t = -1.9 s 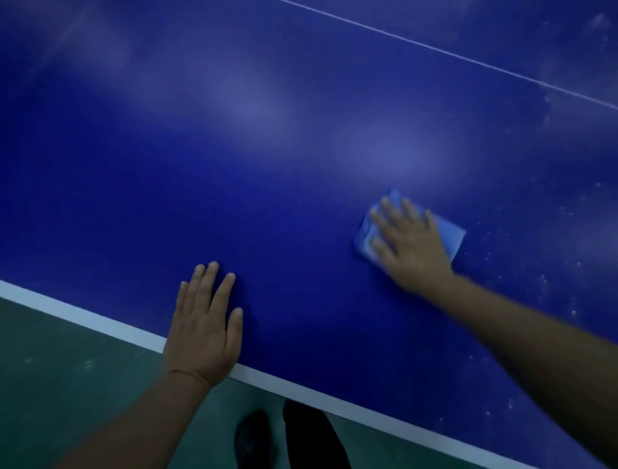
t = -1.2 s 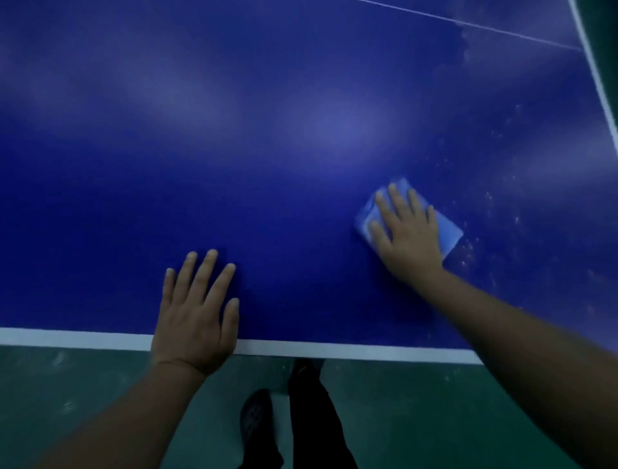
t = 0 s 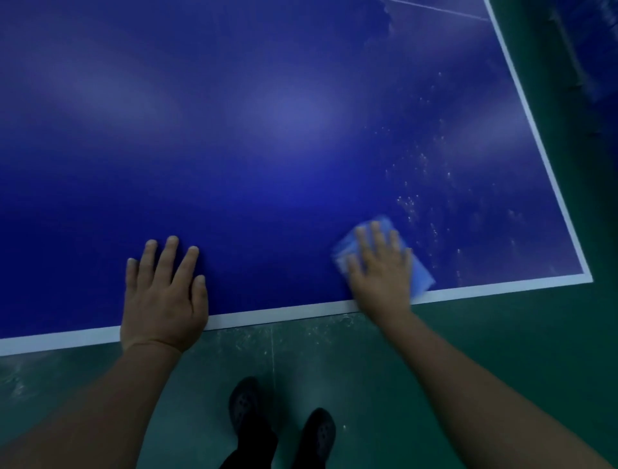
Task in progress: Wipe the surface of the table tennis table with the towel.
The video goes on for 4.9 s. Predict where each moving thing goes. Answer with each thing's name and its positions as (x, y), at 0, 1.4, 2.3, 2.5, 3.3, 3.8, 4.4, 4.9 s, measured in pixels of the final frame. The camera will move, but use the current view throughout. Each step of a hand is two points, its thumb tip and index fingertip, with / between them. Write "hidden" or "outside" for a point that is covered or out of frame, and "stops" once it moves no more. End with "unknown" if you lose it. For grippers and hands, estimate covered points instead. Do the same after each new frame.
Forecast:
folded blue towel: (381, 262) (463, 257) (376, 239) (439, 166) (438, 267) (443, 263) (441, 235) (417, 185)
left hand: (198, 276)/(186, 249) (305, 280)/(274, 255) (303, 278)/(273, 260) (306, 277)/(273, 259) (305, 282)/(275, 258) (306, 281)/(276, 257) (305, 283)/(276, 258) (316, 221)/(291, 211)
right hand: (353, 255)/(364, 226) (436, 250)/(441, 224) (353, 260)/(335, 234) (411, 154)/(414, 133) (411, 270)/(408, 240) (415, 263)/(414, 234) (418, 235)/(415, 208) (394, 196)/(382, 176)

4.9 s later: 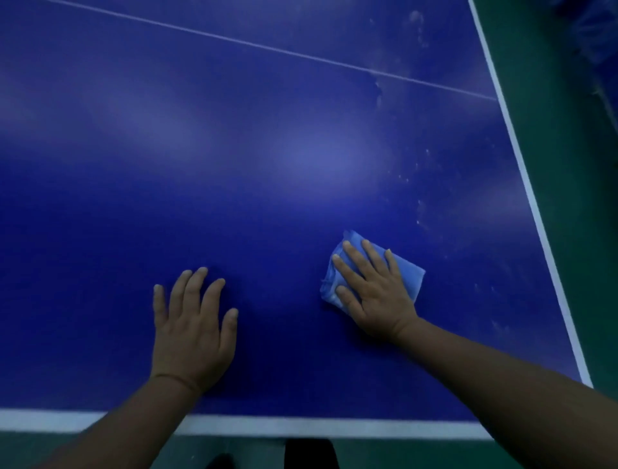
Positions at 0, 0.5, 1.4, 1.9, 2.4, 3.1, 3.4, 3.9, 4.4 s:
folded blue towel: (371, 277) (351, 147) (344, 117) (425, 95) (441, 99) (410, 114) (406, 117) (406, 117) (427, 109)
left hand: (230, 310)/(217, 289) (278, 171)/(258, 159) stops
right hand: (341, 287)/(336, 258) (328, 153)/(320, 136) (322, 124)/(316, 108) (406, 78)/(418, 71) (425, 80)/(436, 74) (389, 107)/(392, 94) (384, 123)/(378, 106) (386, 123)/(380, 111) (403, 97)/(409, 85)

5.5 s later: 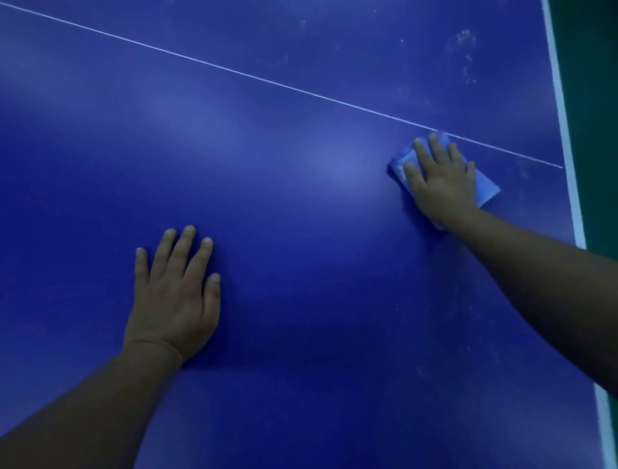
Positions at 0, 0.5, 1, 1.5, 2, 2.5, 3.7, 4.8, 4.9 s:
folded blue towel: (443, 180) (436, 292) (430, 435) outside outside outside outside (598, 460) outside
left hand: (214, 274)/(202, 243) (210, 346)/(198, 302) outside outside outside outside outside outside outside
right hand: (409, 162)/(420, 139) (390, 285)/(396, 248) (380, 428)/(386, 373) outside outside outside outside (576, 434)/(589, 398) outside/(584, 438)

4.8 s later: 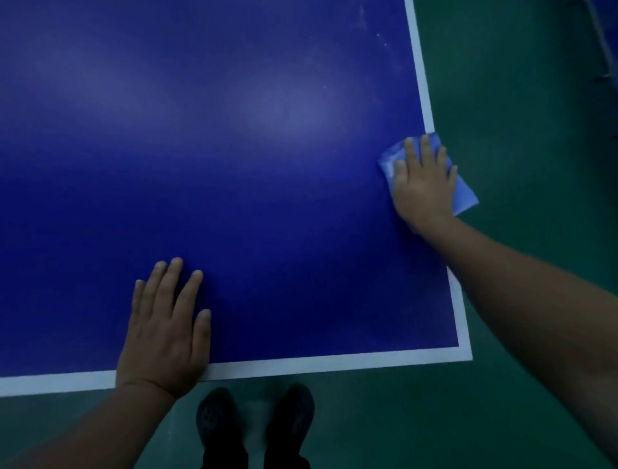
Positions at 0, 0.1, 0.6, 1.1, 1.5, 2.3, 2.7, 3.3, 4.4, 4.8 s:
folded blue towel: (426, 181) (424, 207) (424, 167) (447, 329) (320, 294) (322, 219) (262, 117) (292, 102) (393, 122) (398, 198)
left hand: (204, 307)/(192, 275) (203, 308)/(192, 276) (208, 301)/(193, 277) (207, 310)/(193, 273) (203, 312)/(188, 273) (201, 307)/(190, 284) (225, 279)/(201, 275) (234, 283)/(214, 262) (314, 281)/(280, 265) (314, 283)/(280, 265)
right hand: (404, 163)/(416, 141) (398, 189)/(411, 165) (398, 150)/(410, 130) (416, 312)/(434, 280) (279, 297)/(289, 257) (286, 231)/(285, 197) (234, 140)/(218, 115) (278, 131)/(254, 115) (369, 135)/(352, 111) (386, 227)/(358, 206)

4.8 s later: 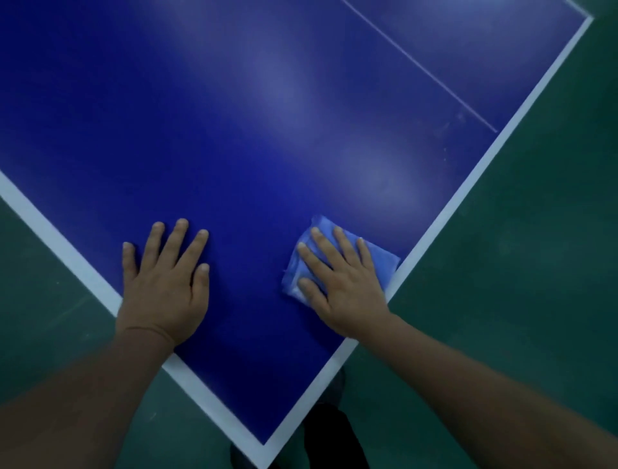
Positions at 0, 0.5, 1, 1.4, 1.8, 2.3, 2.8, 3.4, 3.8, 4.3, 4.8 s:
folded blue towel: (338, 268) (374, 210) (455, 159) (357, 132) (453, 141) (477, 133) (479, 126) (420, 112) (492, 66) (490, 73) (523, 67)
left hand: (202, 262)/(199, 231) (239, 255)/(216, 230) (336, 185)/(307, 161) (328, 187)/(302, 170) (328, 188)/(302, 171) (330, 186)/(303, 170) (333, 184)/(305, 166) (388, 146)/(359, 139) (410, 129)/(389, 115) (407, 129)/(383, 118) (435, 122)/(403, 115)
right hand: (305, 280)/(303, 246) (345, 217)/(335, 193) (428, 152)/(429, 133) (333, 130)/(329, 112) (430, 127)/(438, 112) (457, 115)/(465, 103) (459, 106)/(465, 95) (399, 117)/(388, 101) (473, 49)/(478, 40) (470, 63)/(470, 52) (505, 56)/(505, 45)

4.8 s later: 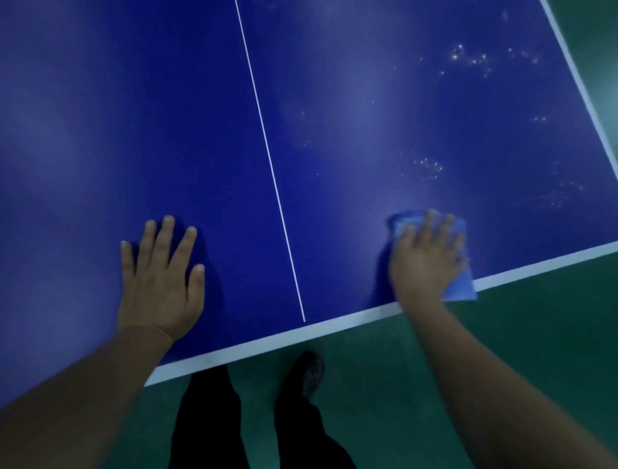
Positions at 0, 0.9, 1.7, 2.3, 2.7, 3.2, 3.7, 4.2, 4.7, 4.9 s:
folded blue towel: (432, 256) (300, 192) outside (281, 5) outside (362, 19) (346, 80) (355, 66) (343, 44) (375, 81)
left hand: (197, 264)/(184, 230) (194, 257)/(186, 232) (229, 151)/(217, 131) (227, 148)/(215, 135) (226, 144)/(215, 134) (228, 145)/(213, 132) stops
right hand: (411, 228)/(432, 213) (274, 210)/(260, 184) outside outside outside (337, 4)/outside (323, 98)/(308, 75) (330, 73)/(322, 51) (316, 50)/(308, 29) (352, 98)/(337, 76)

